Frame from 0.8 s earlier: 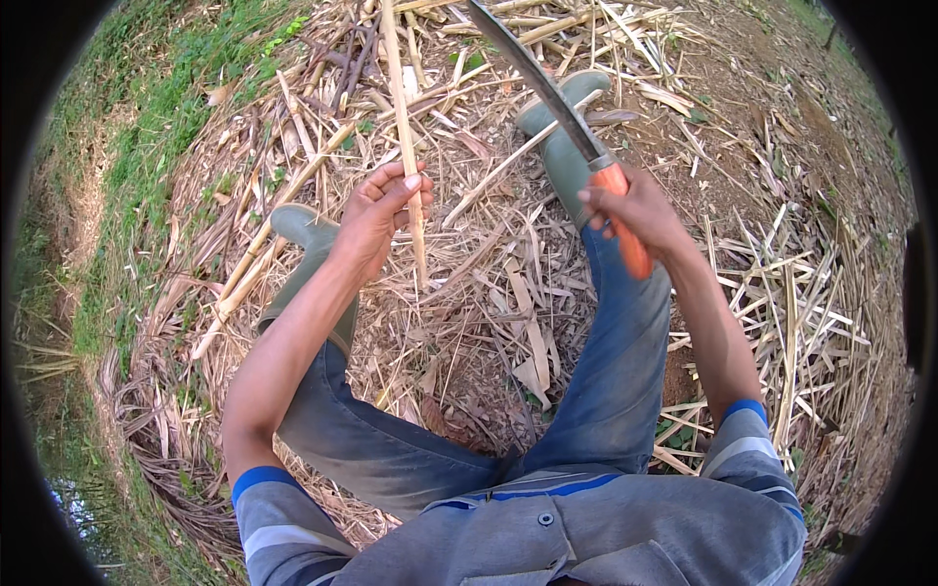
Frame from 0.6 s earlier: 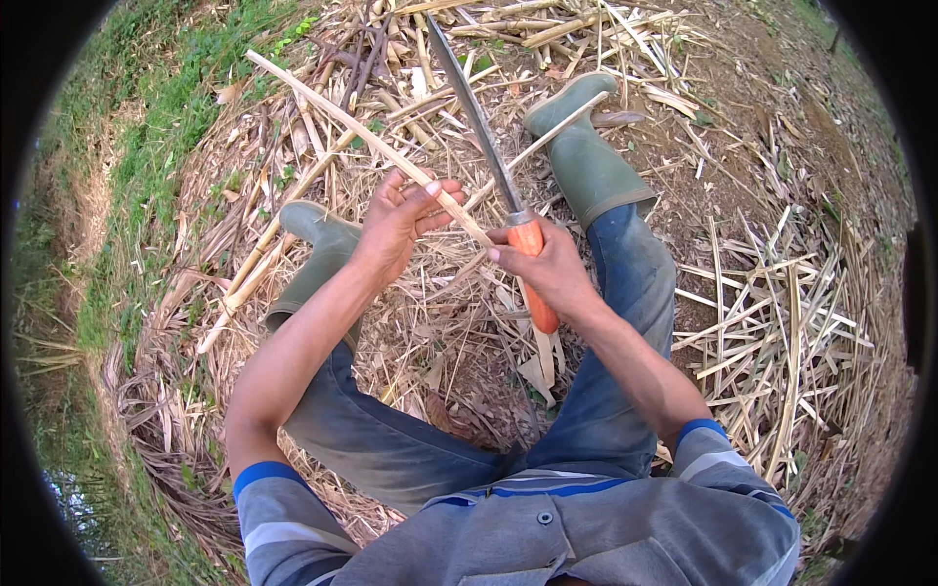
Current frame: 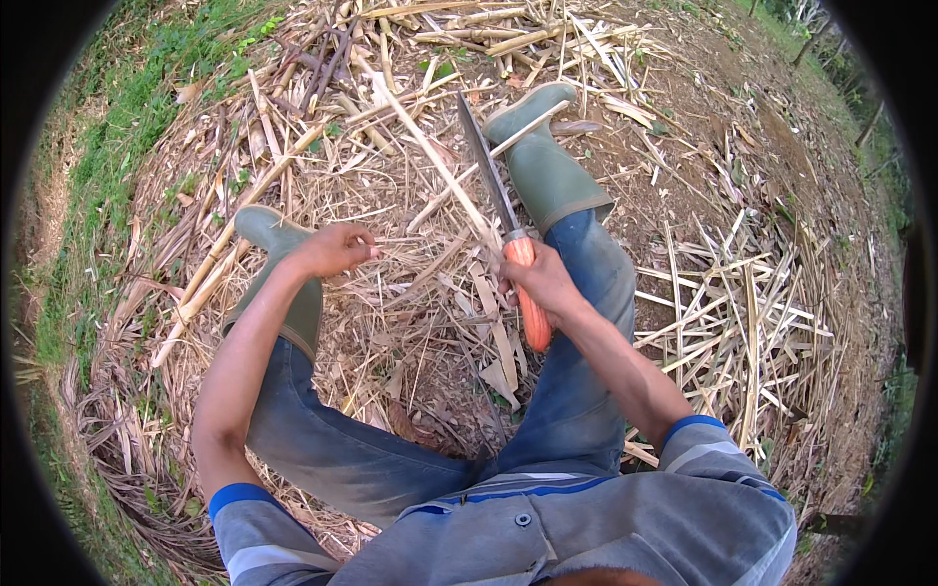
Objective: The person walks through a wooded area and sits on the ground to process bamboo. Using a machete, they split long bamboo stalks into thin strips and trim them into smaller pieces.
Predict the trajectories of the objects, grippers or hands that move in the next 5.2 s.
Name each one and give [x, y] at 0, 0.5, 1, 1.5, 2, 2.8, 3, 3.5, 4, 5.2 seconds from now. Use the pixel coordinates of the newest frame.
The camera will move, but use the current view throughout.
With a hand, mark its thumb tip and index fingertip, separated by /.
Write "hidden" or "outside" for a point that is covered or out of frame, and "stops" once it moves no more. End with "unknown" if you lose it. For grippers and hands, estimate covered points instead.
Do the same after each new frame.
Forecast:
machete with orange handle: [501, 205] [632, 67] [592, 164] [493, 118] [397, 106] [391, 105] [394, 96] [391, 106] [386, 104] [375, 115]
thin bamboo strip: [485, 160] [485, 160] [525, 132] [369, 110] [359, 127] [355, 126] [358, 123] [361, 125] [352, 134] [348, 145]
left hand: [374, 255]/[370, 249] [380, 221]/[383, 206] [473, 169]/[470, 165] [367, 190]/[370, 183] [365, 202]/[366, 190] [366, 200]/[366, 193] [369, 199]/[369, 191] [370, 200]/[371, 193] [366, 203]/[367, 195] [367, 211]/[366, 204]
right hand: [495, 263]/[502, 253] [589, 84]/[596, 86] [564, 204]/[571, 196] [489, 189]/[496, 170] [398, 158]/[413, 160] [393, 157]/[405, 157] [398, 151]/[407, 149] [397, 156]/[409, 140] [386, 152]/[387, 146] [375, 181]/[379, 179]

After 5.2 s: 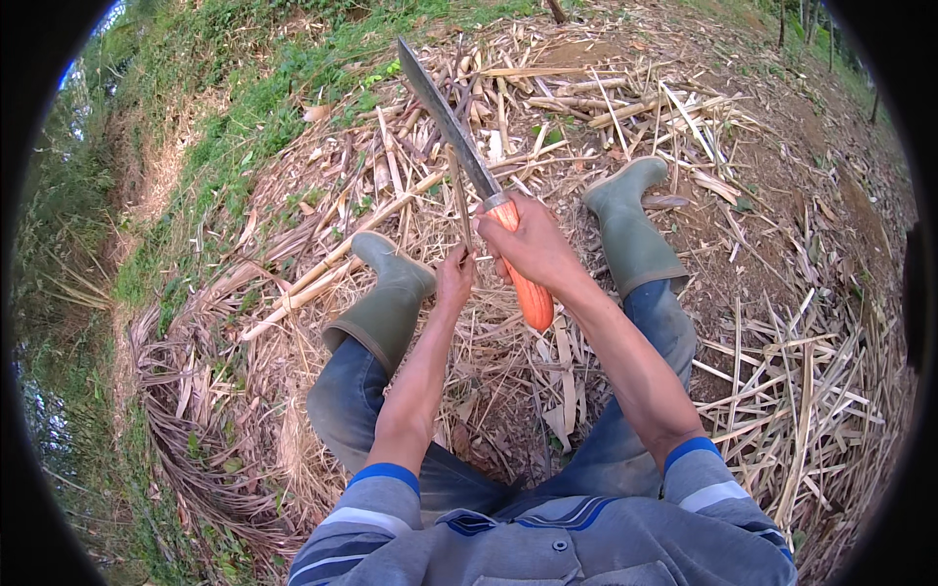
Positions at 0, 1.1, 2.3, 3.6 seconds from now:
machete with orange handle: [484, 183] [489, 180] [504, 203] [470, 227]
thin bamboo strip: [462, 202] [460, 201] [474, 209] [449, 226]
left hand: [471, 258]/[471, 252] [471, 261]/[471, 254] [486, 59]/[495, 46] [412, 152]/[419, 161]
right hand: [479, 234]/[482, 233] [490, 220]/[494, 219] [509, 245]/[516, 248] [473, 253]/[468, 215]

